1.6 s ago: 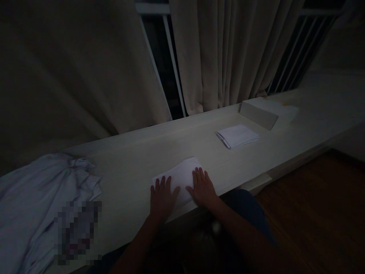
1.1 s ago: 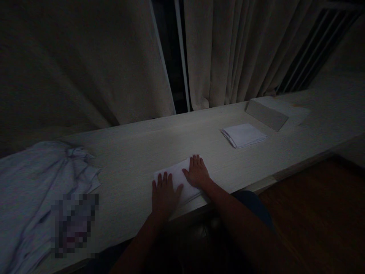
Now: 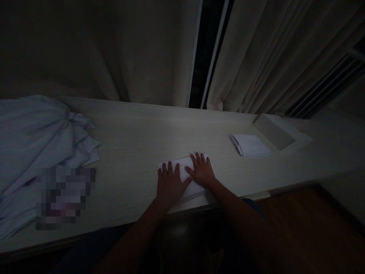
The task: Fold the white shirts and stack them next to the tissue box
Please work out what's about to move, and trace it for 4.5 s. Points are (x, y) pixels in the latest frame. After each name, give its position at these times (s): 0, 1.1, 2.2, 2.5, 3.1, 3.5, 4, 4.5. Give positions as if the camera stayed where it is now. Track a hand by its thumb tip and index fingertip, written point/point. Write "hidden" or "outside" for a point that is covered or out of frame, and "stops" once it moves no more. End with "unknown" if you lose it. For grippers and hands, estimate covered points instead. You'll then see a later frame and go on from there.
folded white shirt: (184, 180) (187, 173) (189, 174) (188, 174) stops
left hand: (191, 178)/(178, 165) (164, 185)/(165, 172) (164, 187)/(162, 181) (163, 189)/(162, 181) (193, 179)/(192, 166) (190, 184)/(181, 167) (182, 177)/(177, 166) (182, 178)/(182, 165)
right hand: (186, 168)/(192, 155) (193, 165)/(199, 156) (189, 171)/(191, 163) (194, 172)/(197, 162) (192, 179)/(196, 165) (190, 179)/(195, 165) (188, 180)/(188, 167) (181, 174)/(180, 163)

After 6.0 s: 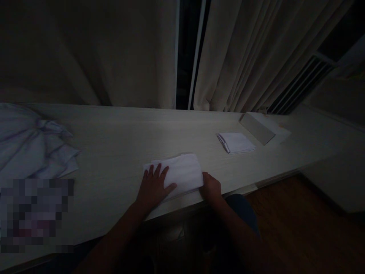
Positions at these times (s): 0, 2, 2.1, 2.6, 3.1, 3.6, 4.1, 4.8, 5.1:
left hand: (174, 185)/(167, 169) (170, 178)/(164, 165) (171, 178)/(164, 164) (182, 192)/(183, 177) (182, 196)/(178, 175) (180, 192)/(174, 174) (162, 175)/(157, 164) (150, 185)/(143, 176) (153, 201)/(146, 190)

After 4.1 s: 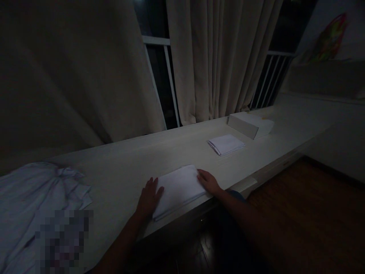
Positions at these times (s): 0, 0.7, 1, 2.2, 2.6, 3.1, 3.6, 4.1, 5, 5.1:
folded white shirt: (177, 190) (175, 191) (177, 189) (178, 192) (178, 191) (178, 196) (181, 194) (172, 203) (183, 189) (183, 189)
left hand: (161, 189)/(157, 180) (152, 200)/(147, 194) (156, 214)/(150, 205) (158, 221)/(153, 209) (164, 228)/(166, 213) (160, 236)/(164, 222) (149, 209)/(149, 201) (153, 177)/(153, 174) (170, 223)/(176, 229) (170, 219)/(175, 226)
right hand: (200, 175)/(198, 170) (209, 167)/(207, 169) (205, 170)/(203, 171) (208, 182)/(205, 179) (201, 188)/(202, 183) (204, 203)/(202, 186) (208, 190)/(206, 186) (193, 181)/(196, 182) (176, 228)/(179, 232) (179, 231)/(181, 236)

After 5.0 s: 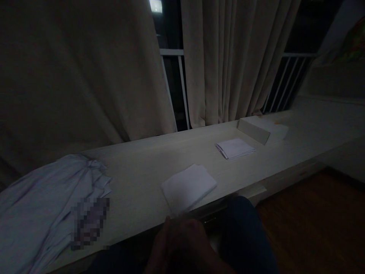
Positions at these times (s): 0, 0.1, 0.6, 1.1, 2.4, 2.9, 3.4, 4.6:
left hand: (174, 218)/(179, 225) (174, 214)/(179, 222) (181, 192)/(180, 183) (188, 195)/(185, 184) (191, 197)/(186, 182) (183, 188)/(177, 178) (172, 189)/(169, 181) (172, 213)/(175, 205)
right hand: (179, 223)/(181, 228) (182, 227)/(183, 231) (191, 186)/(189, 178) (199, 180)/(201, 173) (190, 177)/(189, 170) (194, 178)/(197, 171) (198, 177)/(200, 171) (198, 179)/(200, 171)

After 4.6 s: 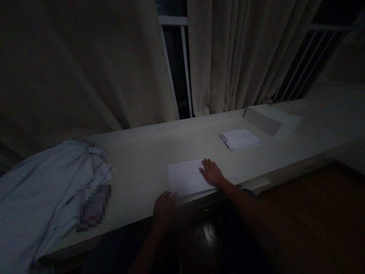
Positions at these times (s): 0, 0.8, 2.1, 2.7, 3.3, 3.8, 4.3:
folded white shirt: (191, 180) (193, 177) (195, 179) (194, 178) (195, 182) (196, 191) (199, 193)
left hand: (173, 202)/(176, 194) (175, 204)/(177, 196) (173, 194)/(169, 197) (172, 183)/(165, 184) (182, 191)/(179, 196) unknown
right hand: (201, 169)/(203, 161) (169, 196)/(165, 189) (169, 166)/(177, 162) (213, 165)/(218, 161) (221, 182)/(223, 188) (221, 184)/(220, 188) (221, 184)/(220, 187)

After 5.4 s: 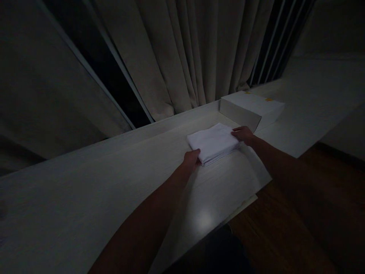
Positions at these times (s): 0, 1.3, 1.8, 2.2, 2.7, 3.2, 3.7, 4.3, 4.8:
left hand: (201, 149)/(200, 151) outside unknown

